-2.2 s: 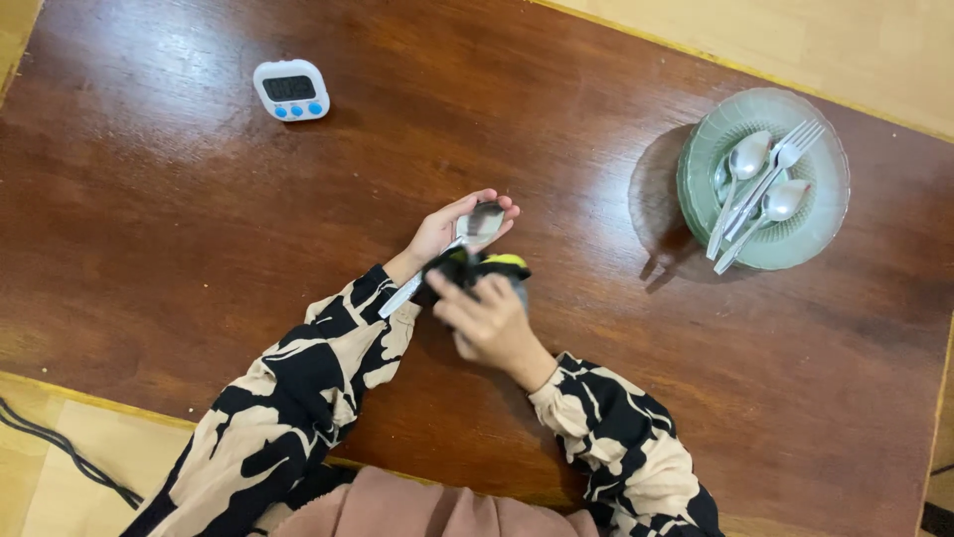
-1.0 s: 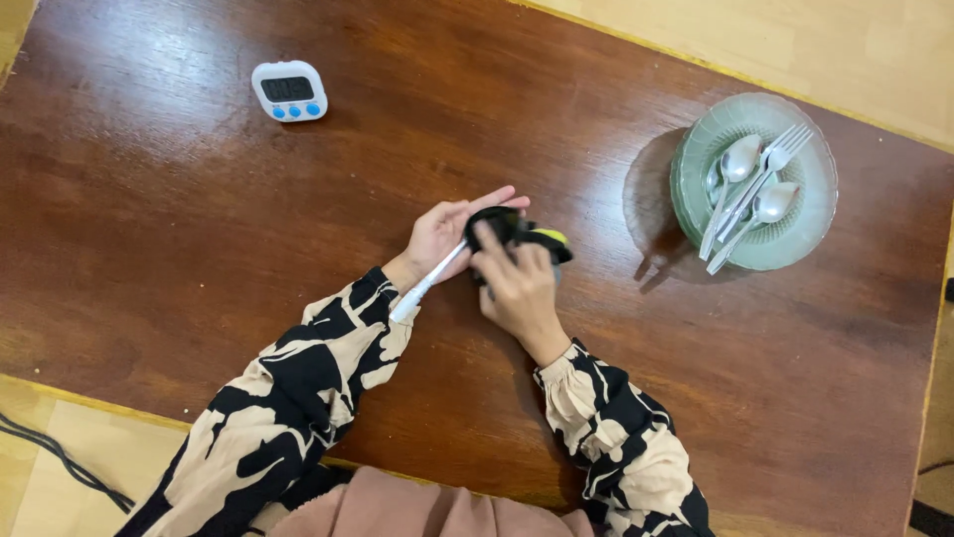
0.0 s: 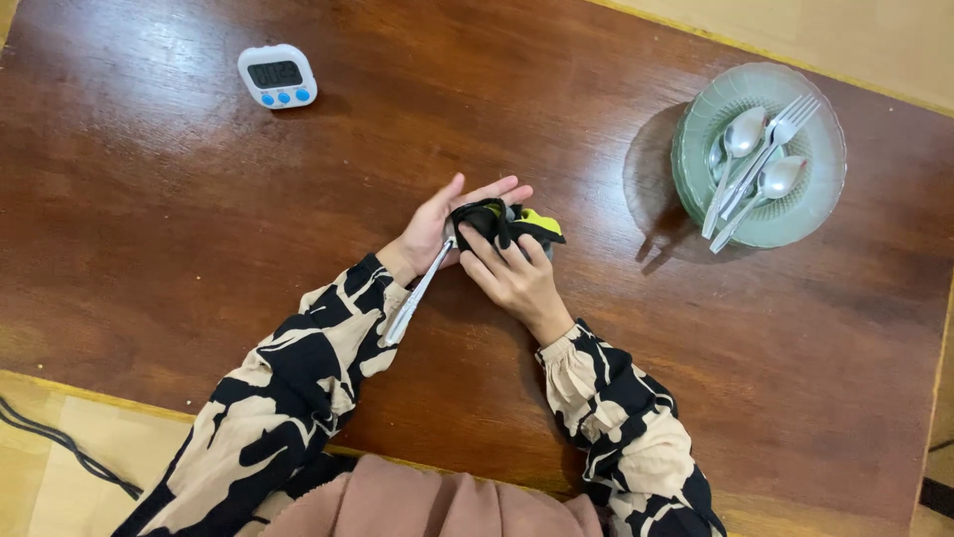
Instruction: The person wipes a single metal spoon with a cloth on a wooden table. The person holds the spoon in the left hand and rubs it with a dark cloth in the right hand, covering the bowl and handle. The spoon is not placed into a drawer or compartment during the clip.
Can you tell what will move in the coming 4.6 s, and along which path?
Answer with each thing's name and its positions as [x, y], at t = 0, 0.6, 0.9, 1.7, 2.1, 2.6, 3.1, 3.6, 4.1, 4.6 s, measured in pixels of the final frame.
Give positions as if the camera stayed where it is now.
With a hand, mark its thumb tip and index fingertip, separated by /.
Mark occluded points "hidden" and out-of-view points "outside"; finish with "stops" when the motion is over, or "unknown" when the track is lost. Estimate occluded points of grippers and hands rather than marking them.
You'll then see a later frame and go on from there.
metal spoon: [432, 268] [439, 273] [433, 263] [516, 210] [543, 219] [524, 198] [521, 198] [537, 223] stops
dark gray and yellow cloth: [505, 227] [504, 231] [507, 229] [550, 205] [604, 186] [617, 162] [591, 181] [609, 183] [592, 184] [585, 186]
left hand: [456, 177]/[515, 180] [475, 190]/[519, 185] [480, 191]/[517, 180] [495, 226]/[516, 209] [500, 249]/[530, 231] [495, 220]/[522, 203] [495, 227]/[511, 182] [499, 238]/[529, 231] [500, 237]/[529, 234] [497, 233]/[518, 243]
right hand: [467, 255]/[471, 258] [463, 258]/[468, 261] [466, 259]/[471, 264] [497, 224]/[500, 233] [561, 196]/[555, 212] [589, 198]/[570, 199] [600, 204]/[591, 174] [614, 192]/[602, 169] [542, 215]/[562, 181] [530, 224]/[534, 192]

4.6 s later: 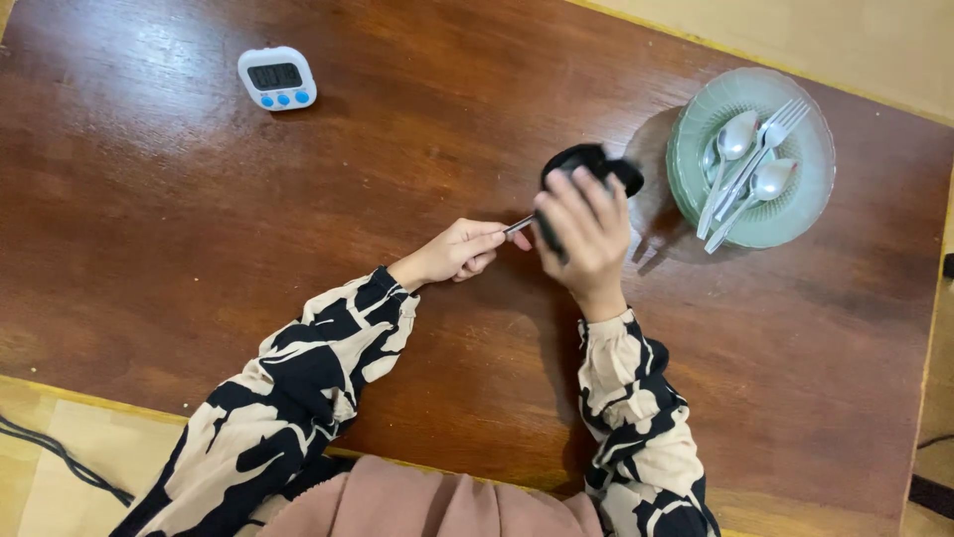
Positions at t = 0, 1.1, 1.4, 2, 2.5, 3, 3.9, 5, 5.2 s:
metal spoon: [532, 219] [537, 227] [534, 227] [516, 206] [510, 200] [507, 196] [508, 195] [505, 182] [504, 199]
dark gray and yellow cloth: [586, 186] [587, 214] [602, 193] [555, 192] [533, 200] [544, 187] [526, 207] [514, 210] [549, 193]
left hand: [497, 233]/[518, 244] [503, 240]/[517, 264] [499, 238]/[512, 266] [493, 223]/[501, 251] [468, 203]/[498, 241] [442, 186]/[507, 187] [439, 193]/[510, 201] [443, 174]/[507, 172] [480, 234]/[509, 181]
right hand: [531, 225]/[535, 193] [595, 189]/[616, 182] [587, 205]/[566, 204] [526, 245]/[507, 213] [505, 242]/[487, 229] [519, 229]/[498, 213] [500, 252]/[481, 236] [468, 247]/[466, 237] [523, 223]/[499, 207]

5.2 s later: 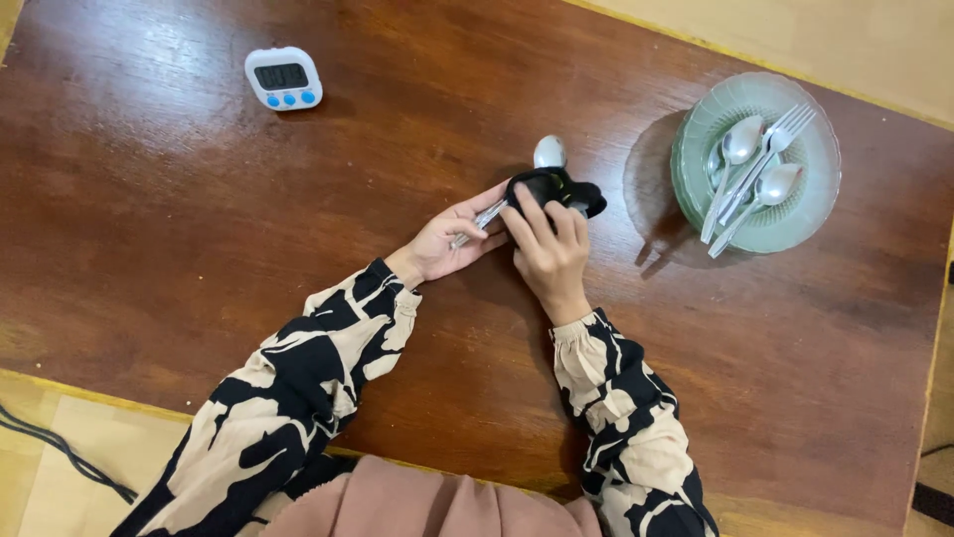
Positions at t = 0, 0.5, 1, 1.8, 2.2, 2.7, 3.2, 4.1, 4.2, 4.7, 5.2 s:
metal spoon: [508, 200] [523, 216] [520, 218] [522, 220] [527, 222] [518, 211] [517, 215] [510, 212] [508, 211] [508, 210] [500, 204]
dark gray and yellow cloth: [553, 194] [601, 185] [591, 187] [583, 208] [588, 209] [566, 199] [561, 198] [554, 206] [544, 209] [552, 198] [529, 209]
left hand: [484, 235]/[513, 183] [485, 260]/[526, 210] [500, 231]/[524, 209] [501, 233]/[524, 211] [501, 239]/[526, 217] [498, 228]/[519, 204] [499, 231]/[519, 205] [467, 190]/[515, 200] [465, 189]/[513, 198] [465, 192]/[513, 198] [433, 168]/[521, 187]
right hand: [527, 223]/[503, 208] [579, 214]/[566, 191] [569, 209]/[569, 186] [594, 206]/[587, 168] [597, 209]/[593, 165] [542, 229]/[532, 201] [535, 232]/[518, 205] [533, 234]/[527, 204] [526, 242]/[514, 213] [522, 233]/[512, 195] [496, 251]/[484, 218]

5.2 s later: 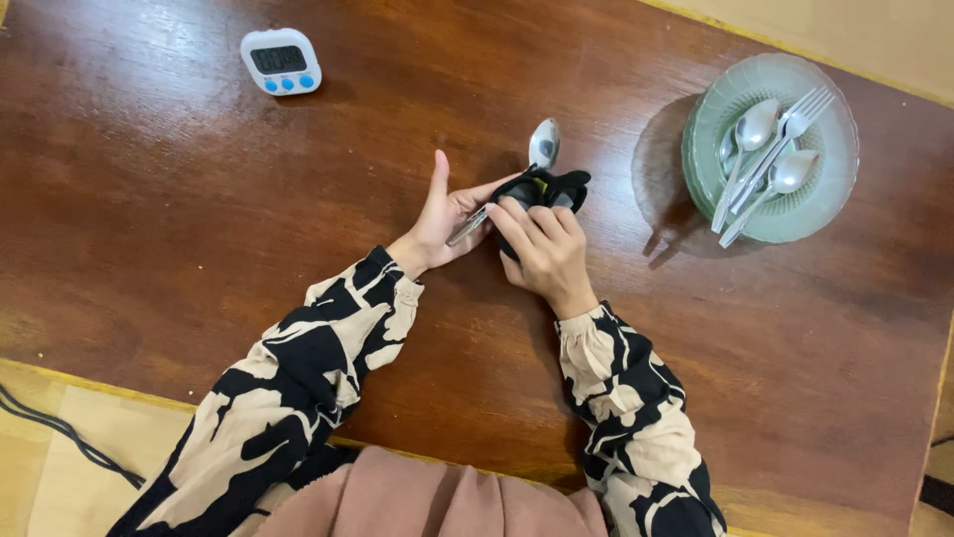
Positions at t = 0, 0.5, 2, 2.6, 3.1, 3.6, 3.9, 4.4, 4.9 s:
metal spoon: [507, 191] [507, 176] [514, 183] [521, 189] [524, 193] [523, 193] [517, 183] [526, 196] [537, 190]
dark gray and yellow cloth: [537, 197] [523, 202] [549, 189] [572, 182] [573, 183] [553, 194] [563, 183] [567, 178] [572, 200]
left hand: [437, 154]/[528, 173] [429, 147]/[524, 162] [479, 232]/[515, 176] [479, 247]/[528, 177] [479, 240]/[514, 161] [477, 235]/[510, 162] [477, 230]/[505, 159] [477, 242]/[513, 176] [476, 242]/[509, 183]
right hand: [502, 240]/[490, 205] [481, 243]/[470, 205] [509, 221]/[502, 183] [537, 207]/[525, 168] [541, 210]/[533, 171] [515, 229]/[505, 191] [525, 216]/[519, 173] [522, 216]/[523, 171] [585, 202]/[585, 146]

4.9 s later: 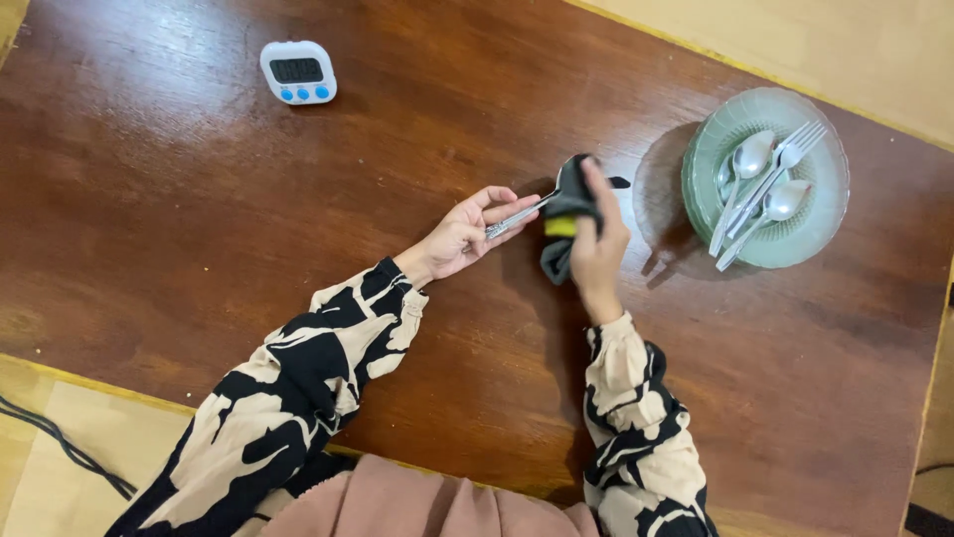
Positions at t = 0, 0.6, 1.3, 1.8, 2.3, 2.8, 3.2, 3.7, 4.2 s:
metal spoon: [540, 204] [543, 213] [543, 212] [566, 199] [568, 201] [569, 210] [567, 204] [575, 215] [562, 197]
dark gray and yellow cloth: [574, 215] [584, 220] [558, 232] [573, 222] [574, 224] [599, 216] [583, 223] [613, 216] [569, 221]
left hand: [479, 254]/[512, 197] [477, 259]/[511, 209] [510, 225]/[523, 235] [514, 226]/[520, 244] [513, 226]/[523, 241] [518, 234]/[522, 249] [516, 231]/[518, 249] [520, 238]/[520, 255] [515, 228]/[516, 249]
right hand: [587, 217]/[588, 163] [599, 187]/[609, 151] [568, 208]/[585, 178] [589, 200]/[619, 161] [591, 202]/[605, 176] [614, 186]/[644, 148] [603, 196]/[631, 161] [639, 181]/[657, 150] [583, 200]/[638, 152]

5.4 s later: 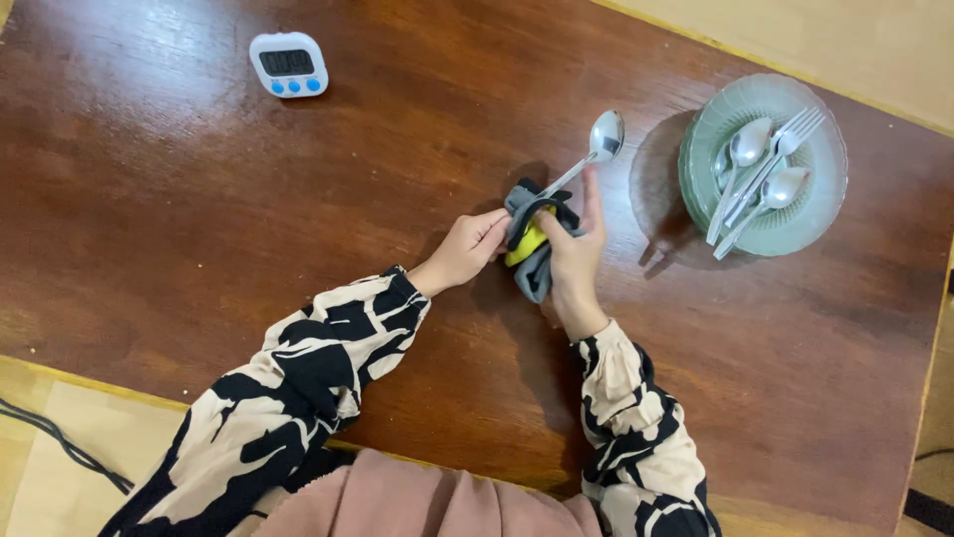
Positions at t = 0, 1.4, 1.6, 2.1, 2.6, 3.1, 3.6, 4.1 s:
metal spoon: [563, 180] [571, 178] [559, 172] [525, 156] [501, 173] [505, 188] [538, 238] [529, 191]
dark gray and yellow cloth: [535, 236] [537, 236] [535, 246] [520, 258] [561, 265] [580, 226] [586, 224] [535, 322]
left hand: [507, 218]/[503, 246] [492, 186]/[496, 209] [529, 192]/[528, 184] [524, 176]/[527, 180] [510, 174]/[501, 196] [508, 185]/[509, 211] [545, 235]/[536, 264] [533, 205]/[539, 221]
right hand: [541, 212]/[590, 170] [538, 215]/[596, 167] [528, 227]/[598, 151] [507, 252]/[566, 168] [522, 261]/[532, 190] [574, 203]/[683, 139] [609, 193]/[660, 148] [506, 280]/[495, 261]

